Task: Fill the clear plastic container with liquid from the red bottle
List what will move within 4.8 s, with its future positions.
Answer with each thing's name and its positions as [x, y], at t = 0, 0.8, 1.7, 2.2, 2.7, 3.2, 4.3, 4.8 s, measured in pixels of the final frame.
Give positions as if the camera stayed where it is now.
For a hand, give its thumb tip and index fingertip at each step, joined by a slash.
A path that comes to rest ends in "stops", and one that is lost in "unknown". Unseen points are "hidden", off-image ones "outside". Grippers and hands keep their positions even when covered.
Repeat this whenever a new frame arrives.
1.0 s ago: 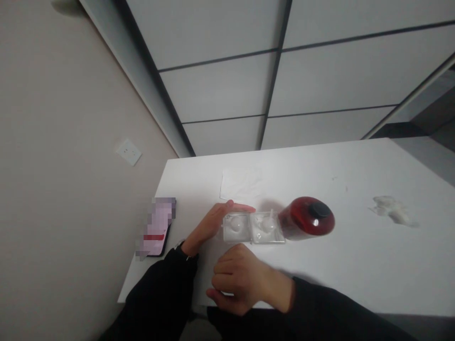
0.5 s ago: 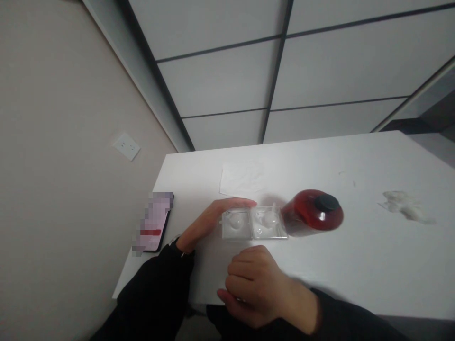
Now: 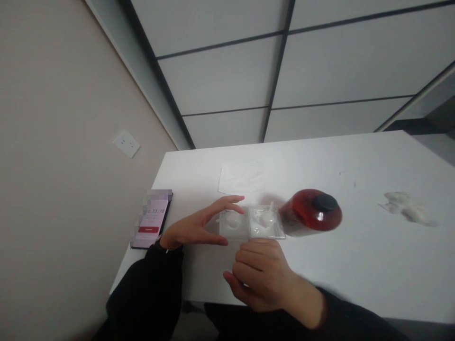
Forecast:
white pump head with tube: [231, 220] [231, 220] [234, 214] [233, 215] [232, 216] [226, 199] [227, 172] [230, 171]
left hand: [227, 250]/[243, 214] [231, 244]/[242, 211] [232, 243]/[243, 208] [232, 244]/[241, 208] [234, 236]/[244, 218] [231, 208]/[228, 188] [228, 167]/[228, 163] [249, 193]/[255, 186]
right hand: [225, 269]/[239, 287] [227, 251]/[236, 269] [230, 251]/[239, 270] [230, 251]/[240, 271] [228, 251]/[240, 270] [229, 249]/[240, 269] [228, 250]/[240, 269] [231, 252]/[246, 272]

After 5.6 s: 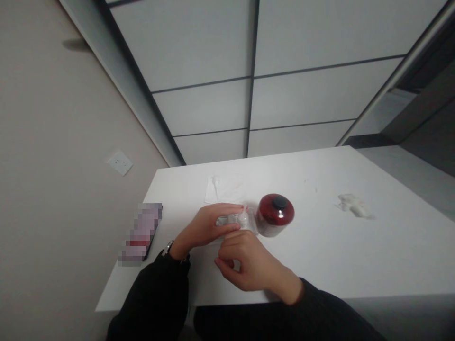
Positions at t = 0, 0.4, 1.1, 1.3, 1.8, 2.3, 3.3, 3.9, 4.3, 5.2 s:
left hand: [240, 225]/[248, 213] [240, 226]/[248, 215] [239, 225]/[245, 215] [239, 224]/[235, 228] [241, 225]/[236, 217] [239, 227]/[234, 187] [241, 231]/[240, 189] [239, 244]/[246, 200] [240, 243]/[246, 201] [243, 234]/[248, 192]
right hand: [218, 260]/[235, 274] [218, 259]/[236, 273] [216, 256]/[231, 271] [215, 255]/[231, 271] [215, 257]/[232, 271] [216, 256]/[234, 271] [215, 260]/[233, 274] [194, 304]/[210, 309] [184, 325]/[199, 321] [180, 325]/[195, 317]

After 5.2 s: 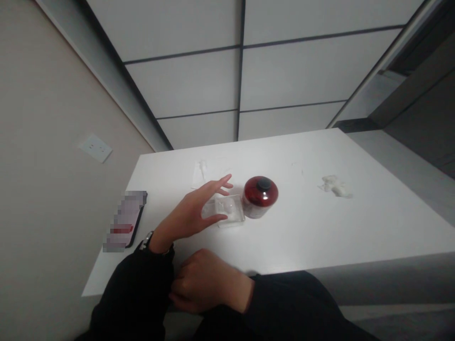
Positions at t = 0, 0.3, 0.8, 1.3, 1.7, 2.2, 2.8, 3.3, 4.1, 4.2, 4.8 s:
white pump head with tube: [227, 203] [228, 200] [223, 188] [224, 189] [217, 173] [212, 164] [214, 168] stops
left hand: [228, 217]/[233, 175] [231, 209]/[243, 186] [227, 198]/[228, 183] [226, 196]/[230, 182] [219, 179]/[215, 161] [217, 162]/[218, 158] [184, 171]/[185, 163] [191, 174]/[198, 172] stops
right hand: [168, 303]/[184, 294] [157, 319]/[175, 307] [152, 320]/[171, 307] [150, 323]/[170, 308] [151, 322]/[169, 310] [160, 310]/[172, 305] [154, 315]/[175, 303] [251, 225]/[251, 233] [254, 187]/[266, 181] stops

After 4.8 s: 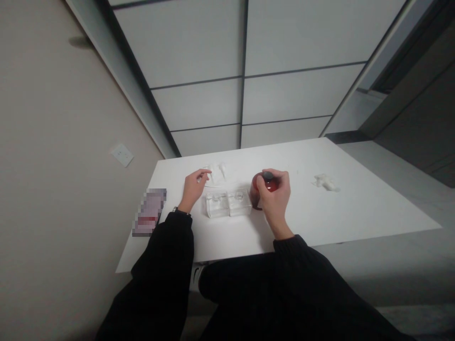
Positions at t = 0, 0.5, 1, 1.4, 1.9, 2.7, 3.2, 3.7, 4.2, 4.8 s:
black bottle cap: [268, 176] [267, 177] [267, 176] [267, 176] [267, 176] [269, 177] [270, 174] [276, 168] [271, 170] [269, 172]
left hand: [206, 174]/[211, 173] [206, 175]/[211, 174] [207, 175]/[212, 175] [208, 176]/[213, 175] [208, 176]/[213, 175] [209, 177]/[214, 177] [209, 177]/[214, 177] [210, 177]/[214, 177] [208, 175]/[213, 175] [224, 215]/[213, 194]
right hand: [259, 177]/[267, 175] [257, 179]/[268, 173] [256, 179]/[265, 172] [255, 180]/[261, 173] [255, 180]/[262, 172] [259, 177]/[266, 174] [266, 175]/[262, 172] [272, 166]/[274, 167] [268, 176]/[268, 165] [270, 197]/[271, 171]

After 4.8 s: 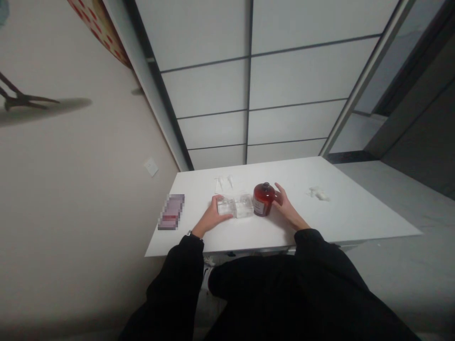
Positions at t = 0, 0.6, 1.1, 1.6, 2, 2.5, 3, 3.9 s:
clear square plastic bottle: [226, 207] [221, 216] [215, 217] [217, 215] [217, 210] stops
red bottle: [264, 199] [262, 214] [243, 213] [242, 216] stops
left hand: [232, 216]/[223, 199] [225, 225]/[216, 208] [221, 227]/[212, 210] [222, 225]/[214, 193] [222, 222]/[218, 194] [225, 221]/[223, 194] stops
right hand: [268, 200]/[271, 182] [256, 224]/[259, 207] [238, 231]/[240, 206] [236, 236]/[236, 209] stops

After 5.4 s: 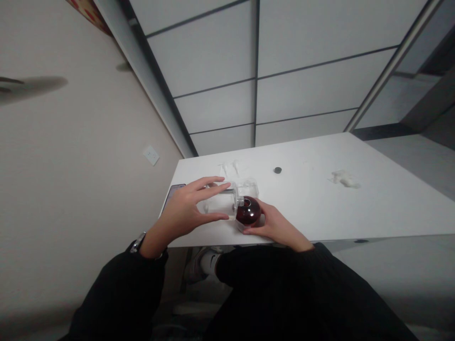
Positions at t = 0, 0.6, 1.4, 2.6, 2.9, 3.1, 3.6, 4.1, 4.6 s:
clear square plastic bottle: [218, 201] [220, 199] [221, 199] [223, 198] [223, 198] [223, 197] [225, 197] [227, 197] [229, 197]
left hand: [228, 217]/[230, 186] [228, 217]/[232, 186] [229, 217]/[231, 187] [231, 214]/[233, 187] [231, 213]/[235, 188] [231, 213]/[236, 188] [231, 212]/[238, 189] [233, 210]/[240, 189] [234, 208]/[241, 188]

